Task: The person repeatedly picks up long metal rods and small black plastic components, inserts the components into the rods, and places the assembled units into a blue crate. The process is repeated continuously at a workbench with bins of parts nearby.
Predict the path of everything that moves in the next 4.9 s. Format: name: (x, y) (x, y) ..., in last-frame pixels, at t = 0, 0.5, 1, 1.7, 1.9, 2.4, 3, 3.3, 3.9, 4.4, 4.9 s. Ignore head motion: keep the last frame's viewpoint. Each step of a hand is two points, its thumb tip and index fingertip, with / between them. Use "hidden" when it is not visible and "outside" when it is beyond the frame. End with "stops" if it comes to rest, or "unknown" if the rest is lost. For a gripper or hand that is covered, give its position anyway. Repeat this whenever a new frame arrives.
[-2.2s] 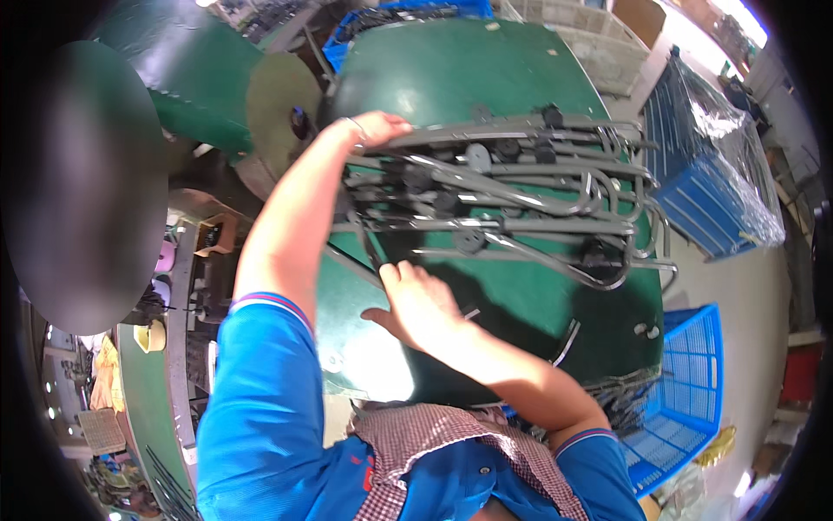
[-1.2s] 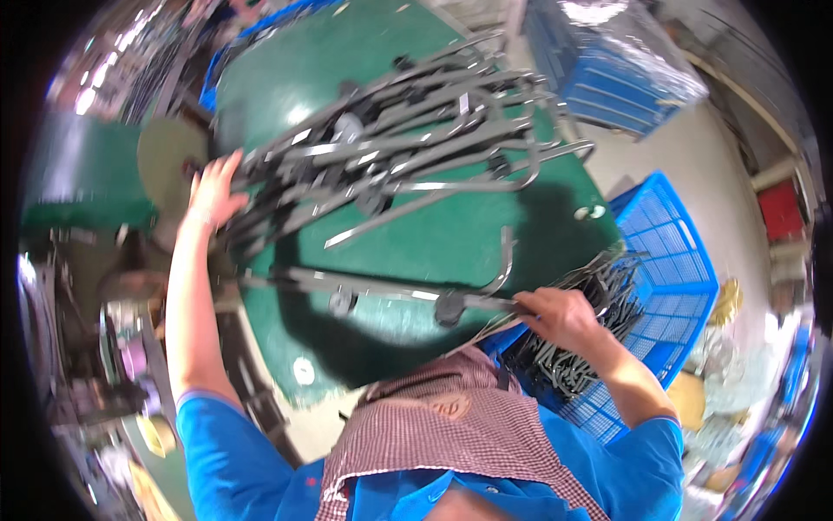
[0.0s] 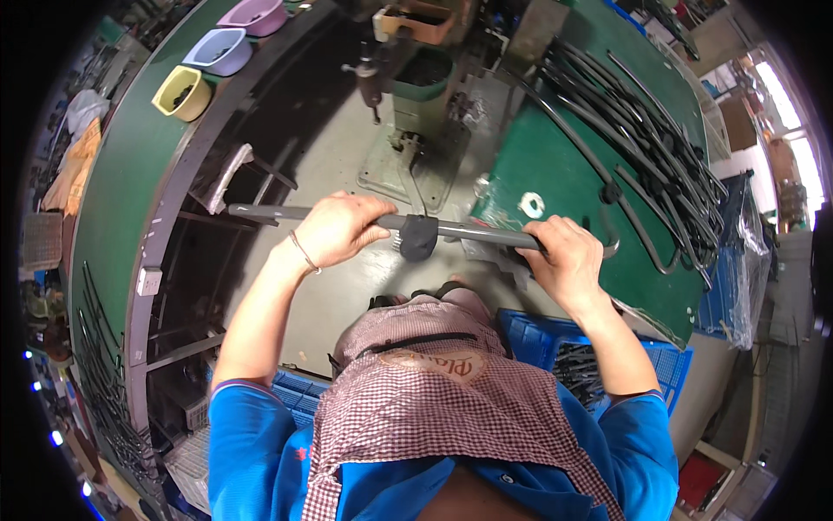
bent gray metal rod with round plastic joint: (419, 229) (344, 126) (362, 64) (401, 90) (412, 91) (353, 50) (353, 50) (353, 50) (353, 60) (367, 77) (367, 80)
handful of small black plastic components: hidden hidden hidden hidden hidden hidden (180, 85) (237, 76) (291, 117) hidden hidden
left hand: (385, 237)/(389, 212) (304, 122)/(305, 99) (326, 51)/(337, 32) (209, 68)/(209, 65) (199, 96)/(189, 93) (212, 92)/(213, 91) (183, 74)/(186, 73) (232, 64)/(251, 68) (313, 90)/(319, 99) (311, 52)/(318, 43) (306, 56)/(308, 54)
right hand: (522, 251)/(533, 233) (440, 155)/(438, 125) (435, 92)/(445, 76) (458, 115)/(481, 93) (467, 108)/(490, 87) (338, 73)/(346, 71) (351, 117)/(351, 114) (311, 110)/(308, 86) (380, 68)/(386, 48) (388, 76)/(403, 61) (378, 76)/(389, 59)

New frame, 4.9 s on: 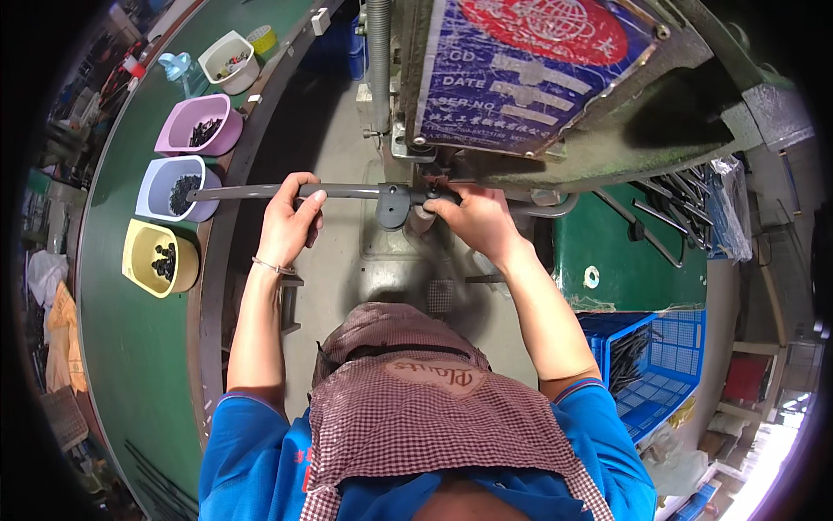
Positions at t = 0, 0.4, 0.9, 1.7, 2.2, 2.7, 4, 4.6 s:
bent gray metal rod with round plastic joint: (397, 195) (398, 196) (400, 195) (397, 197) (394, 194) (394, 193) (292, 227) (168, 357)
left hand: (323, 193)/(321, 188) (324, 196)/(321, 186) (323, 193)/(322, 184) (324, 195)/(322, 186) (323, 191)/(321, 185) (324, 188)/(323, 183) (272, 272)/(279, 262) (209, 348)/(226, 351)
right hand: (431, 204)/(431, 177) (435, 206)/(440, 181) (485, 219)/(488, 191) (489, 220)/(489, 194) (482, 220)/(484, 191) (425, 196)/(431, 176) (417, 275)/(427, 258) (318, 325)/(305, 312)

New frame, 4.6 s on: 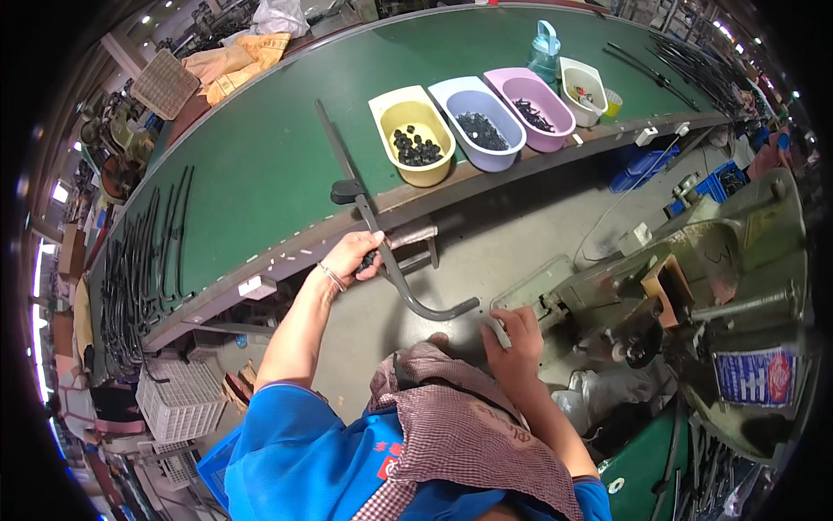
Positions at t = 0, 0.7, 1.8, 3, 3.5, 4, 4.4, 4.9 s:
bent gray metal rod with round plastic joint: (361, 198) (367, 148) (425, 183) stops
bent gray metal rod with round plastic joint: (668, 475) (668, 475) (627, 511) (611, 320) (625, 335) (622, 336) (623, 338) (617, 329)
handful of small black plastic components: (367, 259) hidden hidden (561, 271) (539, 318) (578, 409) (548, 367) (548, 279)
small black plastic component: hidden hidden hidden hidden hidden (613, 402) (638, 355) (630, 353)
left hand: (382, 233)/(387, 249) (345, 130)/(348, 141) (560, 468)/(560, 470) (592, 239)/(586, 256) (570, 296)/(563, 311) (615, 394)/(596, 406) (575, 347)/(575, 362) (577, 250)/(577, 264)
right hand: (485, 330)/(494, 314) (511, 354)/(515, 342) outside (632, 409)/(647, 399) (663, 408)/(665, 391) (602, 407)/(619, 390) (632, 351)/(643, 342) (619, 350)/(633, 343)

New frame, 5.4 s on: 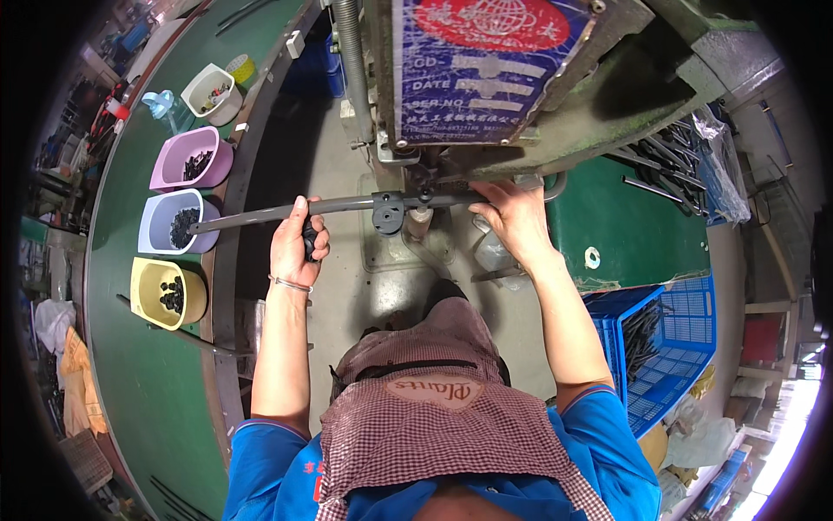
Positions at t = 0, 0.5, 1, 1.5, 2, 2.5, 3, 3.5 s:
bent gray metal rod with round plastic joint: (389, 203) (389, 204) (387, 203) (414, 210) (590, 254) (662, 223) stops
handful of small black plastic components: (310, 238) (310, 243) (310, 240) (308, 271) (272, 185) hidden hidden hidden
left hand: (299, 196)/(317, 200) (298, 201)/(316, 207) (299, 199)/(316, 204) (328, 235)/(338, 247) (334, 114)/(334, 111) (342, 123)/(344, 117) (348, 123)/(345, 121) (334, 118)/(336, 118)
right hand: (472, 212)/(476, 184) (473, 212)/(472, 187) (475, 214)/(475, 190) (484, 216)/(489, 196) (605, 273)/(610, 257) (673, 214)/(667, 204) (650, 116)/(647, 111) (652, 127)/(648, 117)

